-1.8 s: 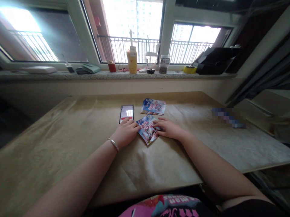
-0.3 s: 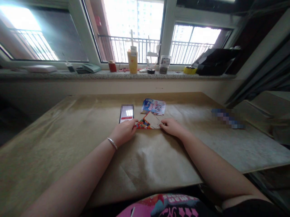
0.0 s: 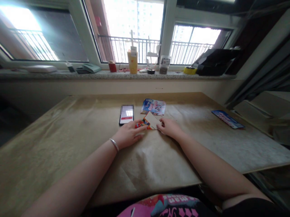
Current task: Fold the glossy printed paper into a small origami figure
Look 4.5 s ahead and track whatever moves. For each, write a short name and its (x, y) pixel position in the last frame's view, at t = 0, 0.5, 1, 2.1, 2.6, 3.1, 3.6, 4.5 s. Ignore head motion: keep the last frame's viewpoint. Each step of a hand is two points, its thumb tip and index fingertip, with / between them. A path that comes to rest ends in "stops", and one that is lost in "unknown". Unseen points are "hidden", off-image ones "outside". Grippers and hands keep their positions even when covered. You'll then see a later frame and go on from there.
left hand: (141, 135)/(147, 126) (142, 136)/(144, 128) (141, 135)/(139, 133) (136, 129)/(135, 127) (136, 128)/(137, 128) (138, 128)/(140, 129) (138, 135)/(138, 133) (142, 138)/(145, 137)
right hand: (157, 126)/(159, 124) (156, 127)/(159, 123) (162, 128)/(162, 125) (162, 127)/(163, 127) (161, 131)/(158, 132) (158, 132)/(154, 133) (159, 136)/(156, 136) (156, 135)/(155, 136)

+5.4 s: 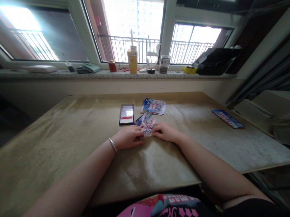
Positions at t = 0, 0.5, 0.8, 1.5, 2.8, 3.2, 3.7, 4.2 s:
left hand: (143, 143)/(142, 140) (144, 131)/(139, 138) (143, 132)/(138, 135) (141, 130)/(137, 132) (142, 133)/(140, 135) stops

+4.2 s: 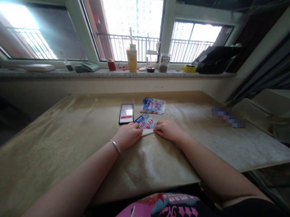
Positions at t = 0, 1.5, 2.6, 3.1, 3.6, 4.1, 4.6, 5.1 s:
left hand: (142, 133)/(140, 134) (146, 136)/(149, 133) (145, 139)/(151, 135) (145, 139)/(151, 135) (144, 139)/(151, 135) (145, 139)/(151, 135) (147, 139)/(151, 135) (149, 139)/(152, 135)
right hand: (157, 131)/(155, 133) (157, 131)/(155, 133) (158, 133)/(153, 135) (164, 130)/(157, 133) (167, 130)/(160, 132) (172, 129)/(163, 131) (170, 127)/(164, 128) (160, 133)/(155, 134)

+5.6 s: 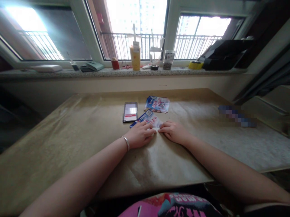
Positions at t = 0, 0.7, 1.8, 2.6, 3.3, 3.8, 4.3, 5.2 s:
glossy printed origami sheet: (150, 121) (149, 122) (148, 123) (149, 124) (157, 128) (159, 130) (160, 126) (155, 125)
left hand: (152, 137)/(155, 134) (146, 137)/(151, 136) (132, 141)/(142, 140) (137, 140)/(142, 136) (145, 138)/(147, 134) (145, 132)/(147, 127) (149, 140)/(154, 132) (146, 140)/(149, 132)
right hand: (163, 131)/(158, 133) (163, 131)/(158, 133) (166, 130)/(160, 132) (174, 125)/(170, 127) (168, 123)/(164, 118) (169, 124)/(167, 120) (170, 119)/(165, 118) (165, 130)/(161, 126)

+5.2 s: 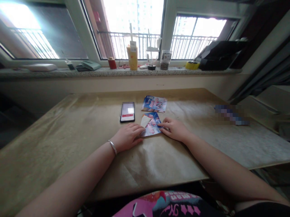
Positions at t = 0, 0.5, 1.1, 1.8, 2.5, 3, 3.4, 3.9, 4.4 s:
glossy printed origami sheet: (151, 125) (151, 125) (157, 126) (158, 126) (158, 126) (160, 123) stops
left hand: (143, 140)/(146, 132) (141, 135)/(146, 131) (143, 143)/(150, 132) (144, 145)/(150, 132) (144, 144)/(151, 132) (145, 146)/(151, 134) (145, 140)/(150, 136) (143, 139)/(149, 136) (145, 137)/(149, 135)
right hand: (161, 130)/(158, 126) (160, 133)/(156, 134) (161, 128)/(161, 131) (162, 127)/(164, 129) (162, 124)/(160, 122) (153, 129)/(154, 130) stops

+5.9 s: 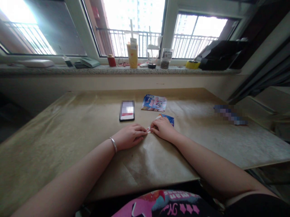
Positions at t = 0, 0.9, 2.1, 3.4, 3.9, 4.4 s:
right hand: (150, 130)/(152, 129) (149, 130)/(152, 129) (149, 129)/(151, 130) (149, 129)/(151, 130) (150, 132)/(147, 133) (148, 132)/(145, 132)

